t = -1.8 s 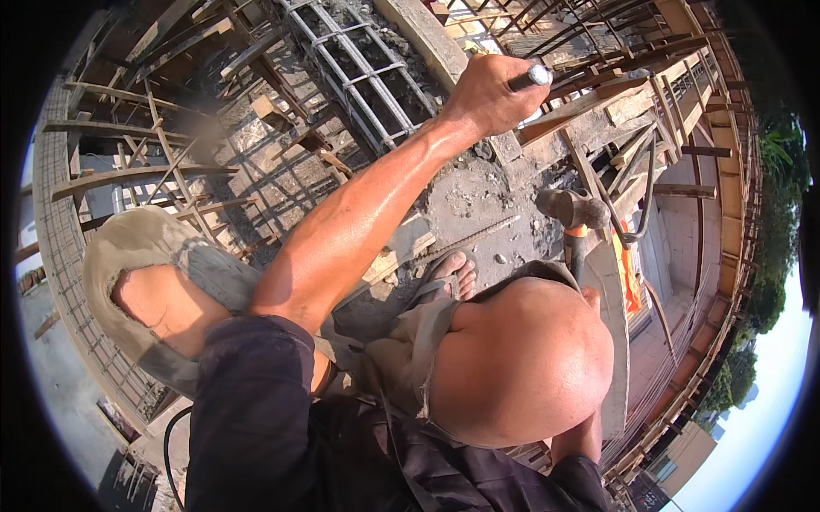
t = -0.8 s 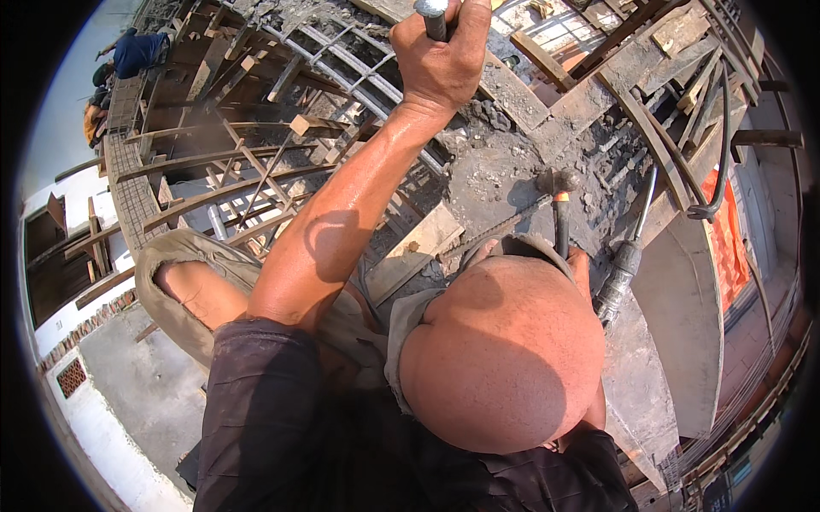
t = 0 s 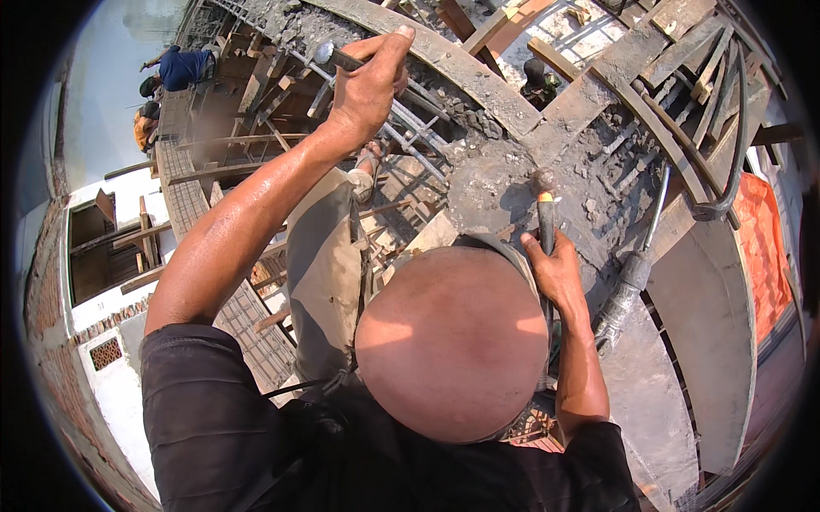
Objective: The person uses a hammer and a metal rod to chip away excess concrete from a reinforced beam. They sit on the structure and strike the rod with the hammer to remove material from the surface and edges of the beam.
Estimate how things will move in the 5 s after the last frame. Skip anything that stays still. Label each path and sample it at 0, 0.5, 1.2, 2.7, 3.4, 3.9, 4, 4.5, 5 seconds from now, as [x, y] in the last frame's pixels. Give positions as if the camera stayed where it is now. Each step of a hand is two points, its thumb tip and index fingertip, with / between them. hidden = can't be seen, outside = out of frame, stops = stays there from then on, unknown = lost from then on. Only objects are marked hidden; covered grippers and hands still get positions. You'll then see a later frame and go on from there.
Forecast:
ball-peen hammer with black and orange handle: [547, 237] [549, 242] [553, 238] [577, 236] [563, 219] [559, 196] [557, 189] [565, 180] [590, 176]
steel chisel rod: [382, 79] [377, 81] [250, 128] [361, 310] hidden hidden hidden [347, 300] [349, 315]
left hand: [408, 32]/[390, 75] [407, 37]/[393, 81] [94, 122]/[113, 161] [353, 312]/[361, 314] [348, 305]/[355, 310] [340, 316]/[346, 319] [340, 317]/[346, 320] [336, 323]/[342, 325] [336, 324]/[342, 326]
right hand: [528, 236]/[535, 243] [528, 238]/[534, 248] [532, 234]/[540, 246] [553, 238]/[564, 244] [550, 234]/[565, 237] [560, 209]/[575, 210] [563, 207]/[579, 208] [563, 196]/[578, 195] [570, 174]/[584, 170]

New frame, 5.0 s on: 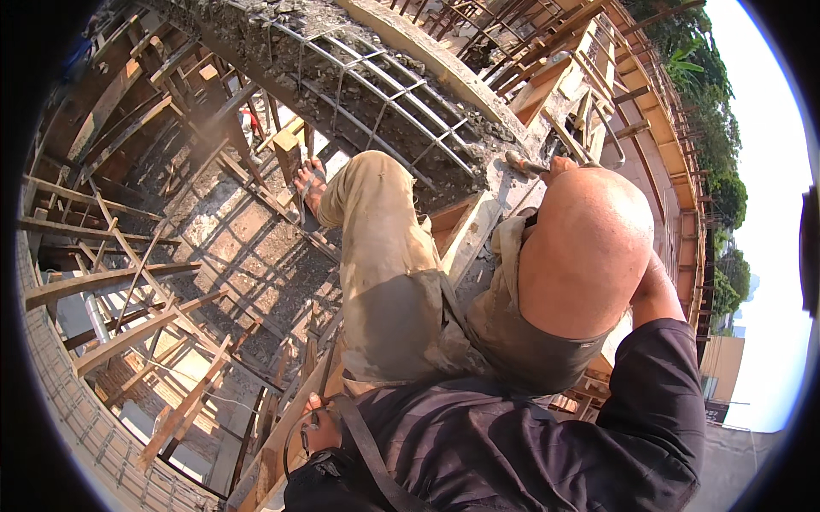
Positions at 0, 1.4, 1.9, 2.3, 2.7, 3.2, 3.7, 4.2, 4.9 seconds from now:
ball-peen hammer with black and orange handle: [541, 170] [535, 175] [541, 184] [534, 189] [519, 210] [509, 226] [501, 233] [501, 233] [569, 230]
steel chisel rod: [323, 380] [311, 370] [316, 376] [287, 379] [265, 381] [255, 204] [526, 101] [522, 57] [523, 104]
left hand: [315, 399]/[314, 404] [313, 390]/[318, 397] [322, 396]/[325, 409] [306, 388]/[300, 398] [259, 370]/[257, 380] [264, 223]/[251, 251] [538, 58]/[493, 112] [561, 59]/[522, 75] [551, 115]/[526, 111]
right hand: [528, 171]/[533, 169] [538, 179]/[541, 179] [536, 188]/[545, 190] [530, 192]/[541, 197] [512, 213]/[522, 227] [503, 229]/[510, 241] [496, 238]/[502, 244] [495, 237]/[500, 246] [559, 217]/[554, 237]

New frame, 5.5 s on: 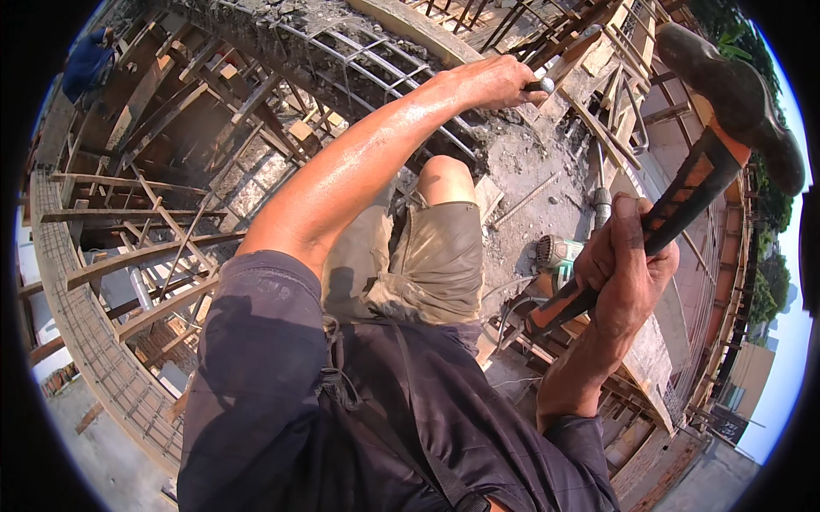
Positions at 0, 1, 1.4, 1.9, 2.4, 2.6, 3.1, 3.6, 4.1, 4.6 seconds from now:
ball-peen hammer with black and orange handle: [666, 215] [583, 189] [562, 180] [631, 172] [551, 228] [610, 218] [564, 168] [547, 169] [550, 159] [652, 142]
steel chisel rod: [525, 88] [511, 74] [511, 82] [506, 72] [491, 60] [496, 67] [497, 72] [493, 61] [501, 64] [487, 62]
left hand: [548, 100]/[524, 89] [531, 87]/[511, 78] [531, 92]/[511, 81] [524, 84]/[493, 74] [516, 63]/[502, 76] [524, 75]/[501, 86] [520, 78]/[496, 86] [501, 73]/[493, 81] [511, 74]/[497, 82] [505, 73]/[484, 82]
right hand: [630, 197]/[619, 223] [557, 192]/[559, 219] [550, 178]/[556, 208] [593, 155]/[594, 191] [531, 233]/[538, 252] [582, 218]/[585, 235] [535, 166]/[543, 189] [520, 168]/[539, 189] [535, 149]/[555, 176] [602, 108]/[607, 152]

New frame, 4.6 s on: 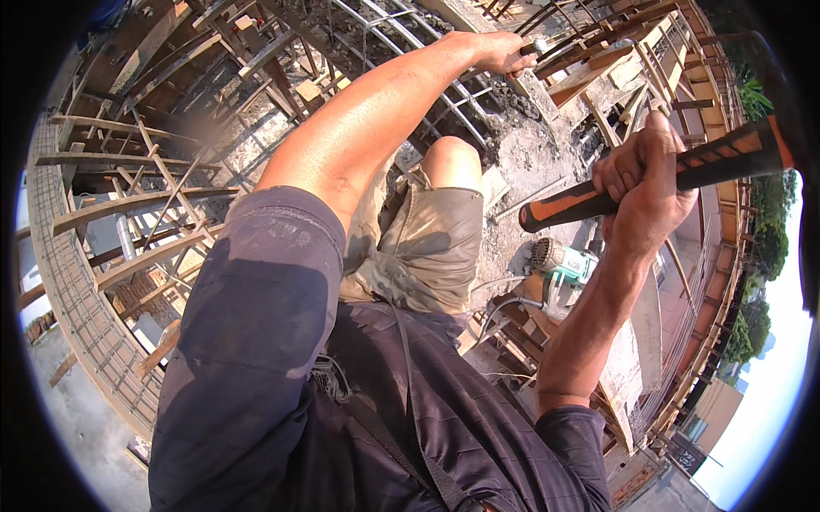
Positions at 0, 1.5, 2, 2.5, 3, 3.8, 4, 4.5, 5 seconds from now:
ball-peen hammer with black and orange handle: [685, 170] [725, 162] [707, 163] [630, 142] [589, 145] [716, 170] [563, 136] [627, 133] [681, 143]
steel chisel rod: [520, 54] [523, 57] [510, 51] [515, 56] [514, 57] [511, 55] [501, 51] [509, 56] [507, 55]
left hand: [537, 68]/[513, 73] [533, 70]/[516, 66] [520, 65]/[507, 65] stops
right hand: [642, 123]/[639, 169] [692, 109]/[676, 130] [686, 104]/[679, 139] [604, 124]/[607, 149] [564, 136]/[571, 160] [712, 107]/[694, 139] [554, 127]/[562, 149] [595, 112]/[595, 135] [668, 90]/[656, 123]

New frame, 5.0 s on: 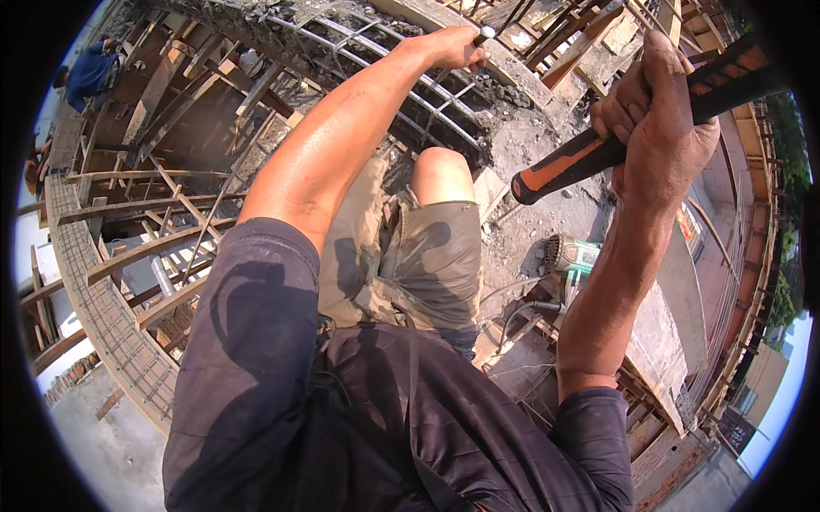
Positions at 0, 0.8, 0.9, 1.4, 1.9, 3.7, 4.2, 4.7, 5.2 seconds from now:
ball-peen hammer with black and orange handle: [666, 113] [521, 136] [532, 126] [519, 147] [527, 118] [535, 125] [537, 126] [621, 91] [665, 129]
steel chisel rod: [474, 46] [452, 63] [443, 53] [453, 63] [448, 56] [456, 62] hidden hidden hidden
right hand: [634, 45]/[628, 93] [502, 134]/[506, 150] [516, 121]/[518, 135] [499, 147]/[505, 165] [512, 103]/[522, 126] [512, 101]/[522, 125] [515, 114]/[524, 133] [627, 15]/[621, 43] [655, 16]/[651, 46]

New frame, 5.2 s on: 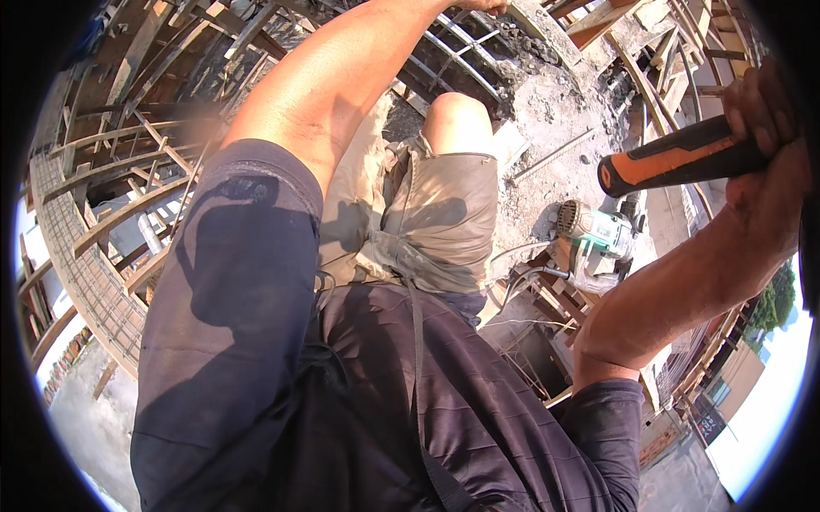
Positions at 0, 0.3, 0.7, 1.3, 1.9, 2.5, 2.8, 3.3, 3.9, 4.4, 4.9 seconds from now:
ball-peen hammer with black and orange handle: [743, 143] [568, 96] [544, 197] [539, 247] [530, 259] [655, 266] [611, 143] [686, 150] [721, 152] [788, 335] [622, 105]
steel chisel rod: hidden [477, 15] outside outside outside outside outside outside outside outside outside
left hand: [512, 6]/[504, 3] [521, 4]/outside outside outside outside [564, 3]/[545, 4] [569, 7]/[551, 13] outside/[536, 3] [568, 14]/[549, 12] outside outside

